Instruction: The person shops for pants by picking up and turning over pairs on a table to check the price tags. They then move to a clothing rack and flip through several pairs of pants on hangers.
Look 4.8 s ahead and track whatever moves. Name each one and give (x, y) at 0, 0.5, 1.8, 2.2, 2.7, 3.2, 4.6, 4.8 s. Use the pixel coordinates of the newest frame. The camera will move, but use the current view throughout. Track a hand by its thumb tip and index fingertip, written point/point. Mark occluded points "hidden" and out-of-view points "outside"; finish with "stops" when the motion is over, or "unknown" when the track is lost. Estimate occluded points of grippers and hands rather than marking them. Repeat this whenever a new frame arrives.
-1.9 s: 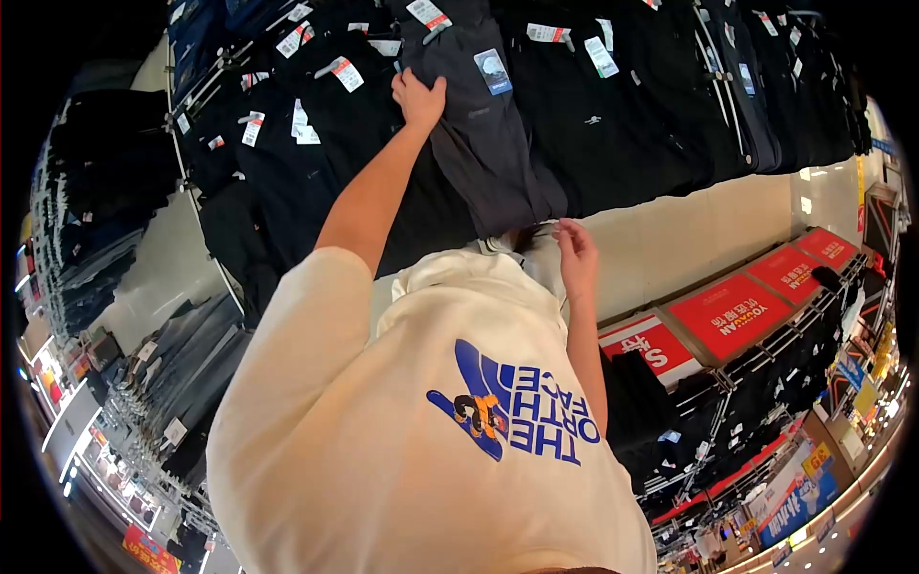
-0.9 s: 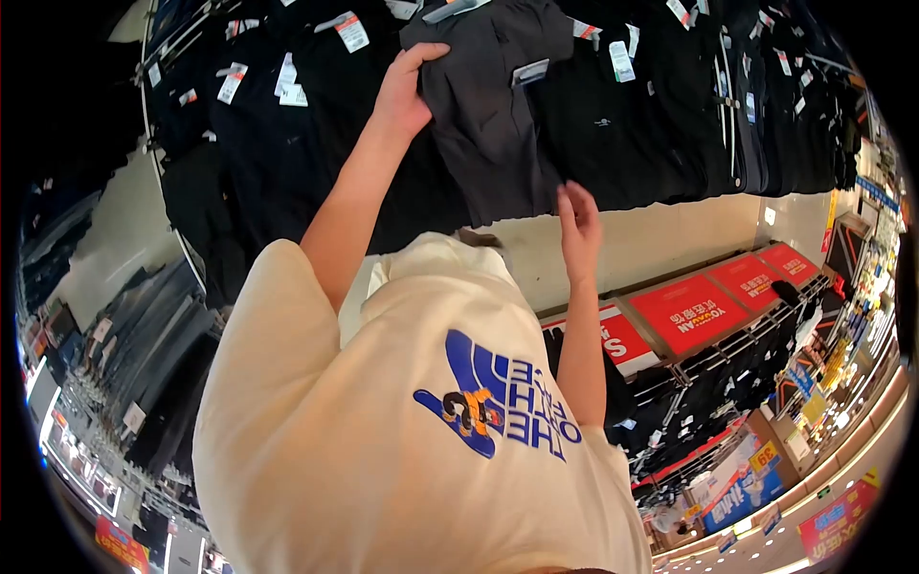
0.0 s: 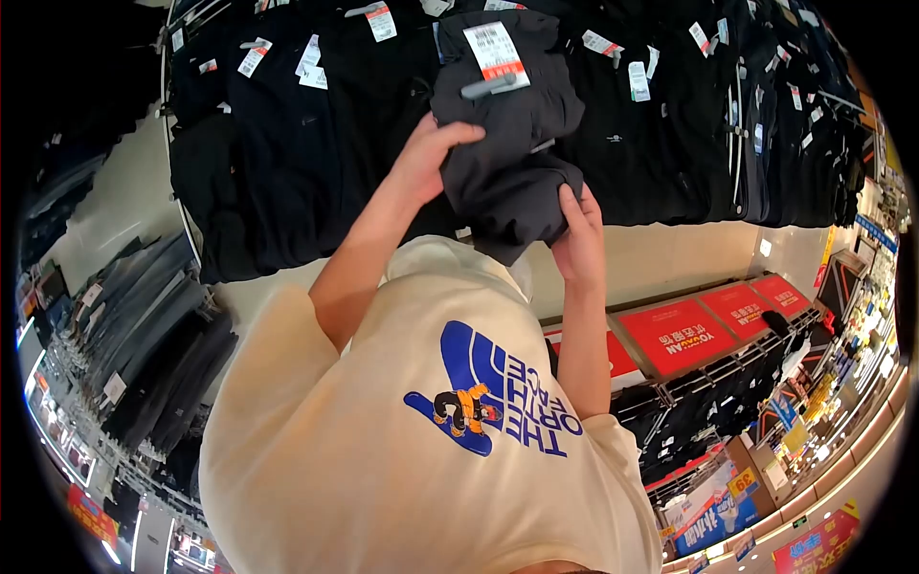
dark gray pants: (510, 141) (518, 125) (585, 174) (585, 174) hidden hidden hidden hidden
left hand: (478, 130)/(493, 99) (491, 45)/(502, 28) (589, 231)/(607, 211) (590, 229)/(605, 209) (622, 269)/(622, 263) (669, 251)/(666, 245) (734, 354)/(732, 355) (740, 379)/(739, 380)
right hand: (564, 187)/(550, 168) (554, 193)/(555, 169) (579, 299)/(580, 293) (587, 340)/(585, 336) (591, 348)/(590, 343) (638, 359)/(637, 357) (684, 407)/(678, 401) (686, 407)/(681, 404)

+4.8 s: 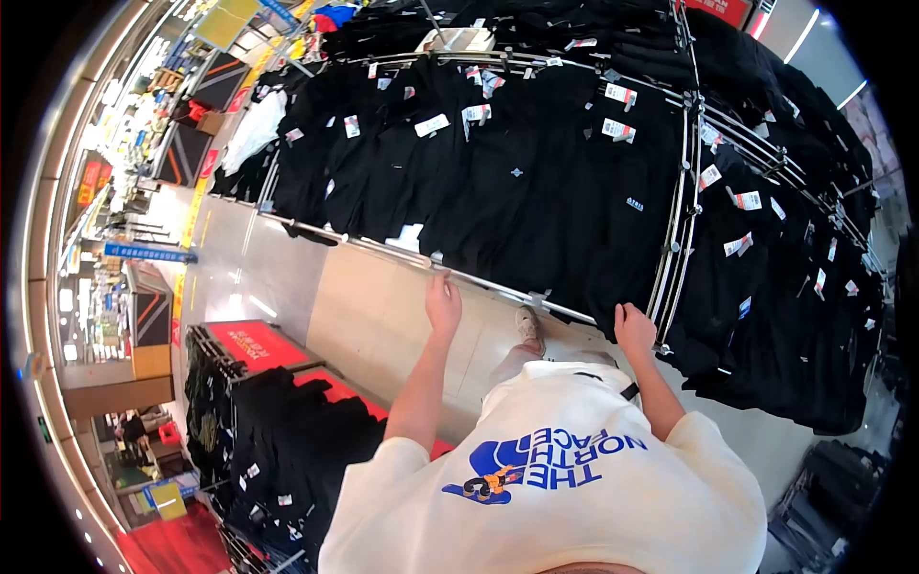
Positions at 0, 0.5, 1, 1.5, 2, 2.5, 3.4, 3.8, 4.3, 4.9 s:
black pants with small star logo: (505, 189) (505, 189) (505, 189) (510, 195) (506, 206) (513, 184) (511, 225) (508, 184) (506, 206) (506, 208)
left hand: (449, 280)/(449, 272) (465, 239)/(464, 251) (464, 239)/(461, 249) (459, 239)/(458, 247) (467, 239)/(455, 235) (521, 247)/(522, 227) (516, 255)/(514, 244) (488, 251)/(466, 224) (507, 313)/(493, 273) (500, 299)/(495, 274)
right hand: (620, 305)/(626, 314) (626, 279)/(630, 278) (508, 137)/(519, 115) (502, 112)/(519, 102) (508, 126)/(507, 118) (541, 113)/(533, 109) (545, 183)/(557, 187) (544, 89)/(565, 88) (573, 255)/(574, 251) (536, 272)/(536, 265)

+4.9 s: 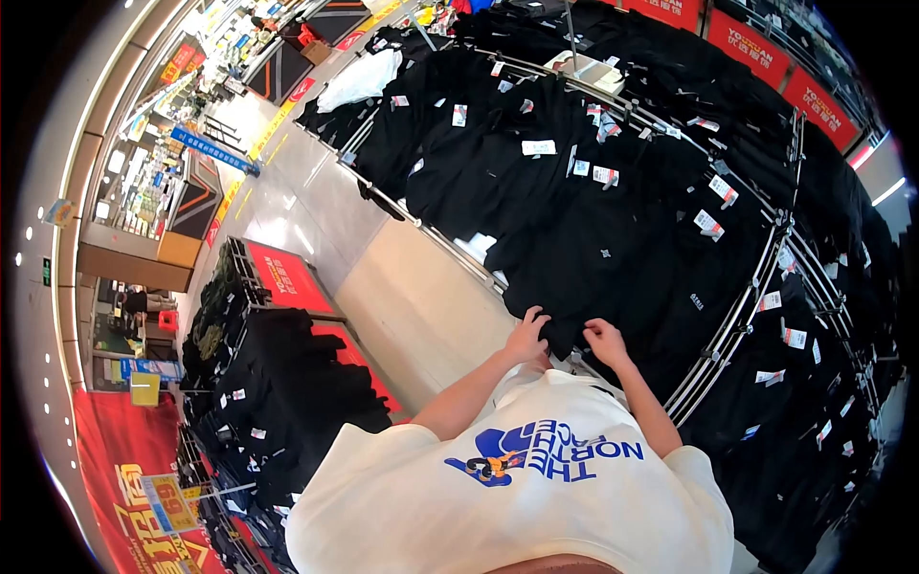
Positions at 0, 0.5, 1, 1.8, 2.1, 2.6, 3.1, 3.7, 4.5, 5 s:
black pants with small white lettering: (491, 195) (491, 195) (491, 195) (491, 195) (491, 195) (491, 195) (491, 195) (502, 189) (463, 165) (455, 170)
left hand: (544, 342)/(549, 318) (536, 351)/(547, 322) (511, 336)/(527, 313) (426, 295)/(432, 287) (415, 288)/(420, 282) (426, 215)/(433, 207) (467, 140)/(479, 116) (512, 120)/(513, 119) (437, 91)/(465, 97) (430, 89)/(447, 94)
right hand: (587, 331)/(588, 324) (558, 340)/(561, 334) (563, 327)/(569, 331) (578, 316)/(581, 329) (584, 318)/(589, 333) (589, 320)/(589, 334) (573, 309)/(581, 316) (489, 281)/(495, 285) (465, 148)/(496, 150) (431, 193)/(442, 191)

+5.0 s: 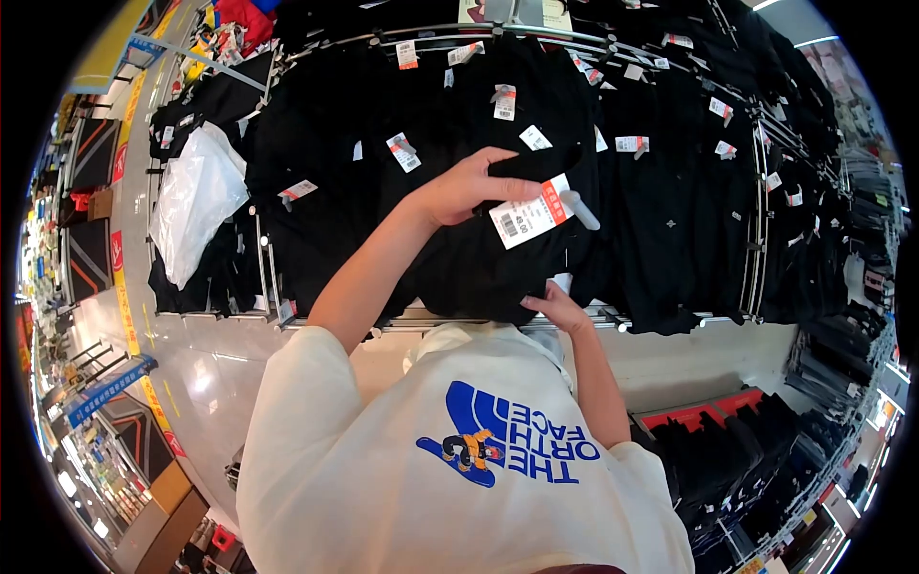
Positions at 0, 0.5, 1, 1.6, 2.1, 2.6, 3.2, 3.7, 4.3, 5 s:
black pants with small white lettering: (500, 244) (528, 278) (533, 192) (517, 215) stops
left hand: (534, 195)/(545, 181) (547, 274)/(542, 254) (526, 103)/(514, 80) (423, 288)/(424, 275) (414, 297)/(414, 283) (414, 300)/(414, 286) (417, 301)/(418, 289) (416, 303)/(415, 293) (418, 302)/(416, 294) (416, 299)/(415, 280)
right hand: (520, 302)/(515, 284) (554, 285)/(549, 273) (546, 253)/(548, 242) (544, 301)/(546, 292) (544, 290)/(549, 296) (546, 292)/(549, 297) (547, 290)/(553, 291) (549, 296)/(553, 300) (536, 274)/(545, 268) (420, 153)/(432, 142)

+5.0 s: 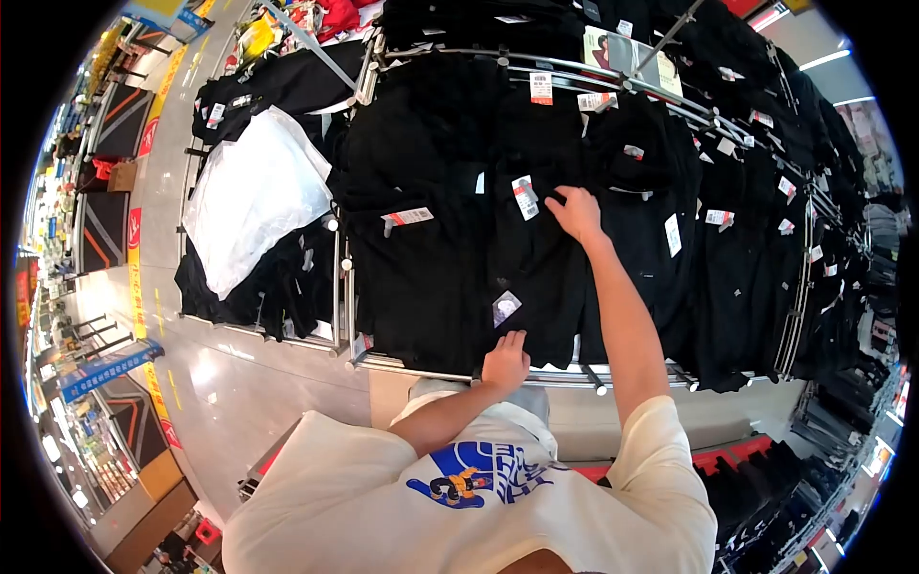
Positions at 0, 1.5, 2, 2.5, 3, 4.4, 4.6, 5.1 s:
black pants with lilac tag: (538, 265) (545, 329) (538, 293) (521, 257) stops
left hand: (524, 353)/(524, 333) (536, 335)/(541, 304) (537, 234)/(546, 208) (507, 283)/(500, 259) (539, 371)/(544, 352) (560, 378)/(553, 369) (560, 378)/(551, 368) (670, 380)/(675, 366)
right hand: (547, 200)/(557, 190) (584, 339)/(602, 295) (537, 371)/(537, 346) (553, 337)/(566, 324) (648, 388)/(648, 377) outside outside unknown

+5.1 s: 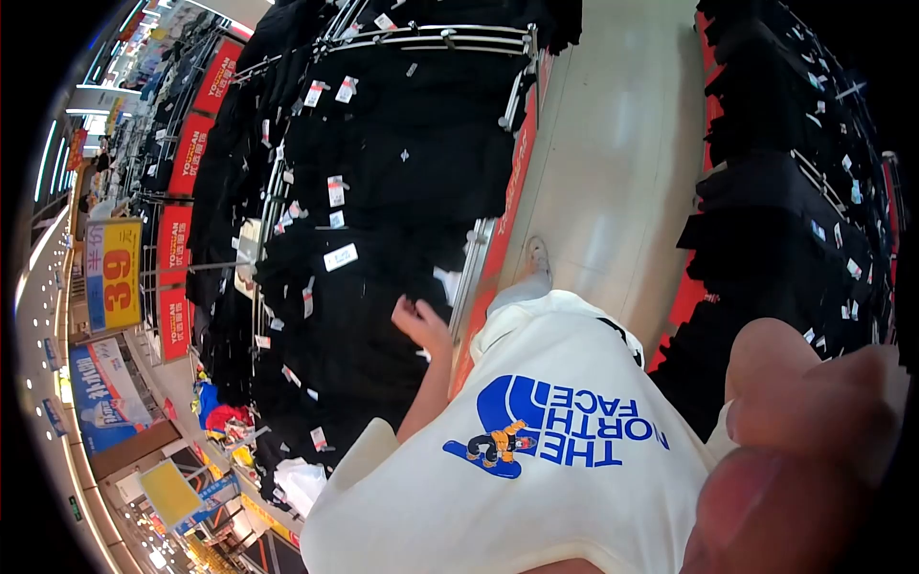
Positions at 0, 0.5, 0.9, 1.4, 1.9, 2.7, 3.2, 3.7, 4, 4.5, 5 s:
left hand: (419, 301)/(405, 296) (503, 187)/(481, 169) (496, 183)/(478, 167) (495, 180)/(478, 167) (498, 179)/(476, 167) (498, 191)/(468, 176) (499, 202)/(467, 191) (474, 86)/(448, 80) (448, 6)/(421, 3) outside outside

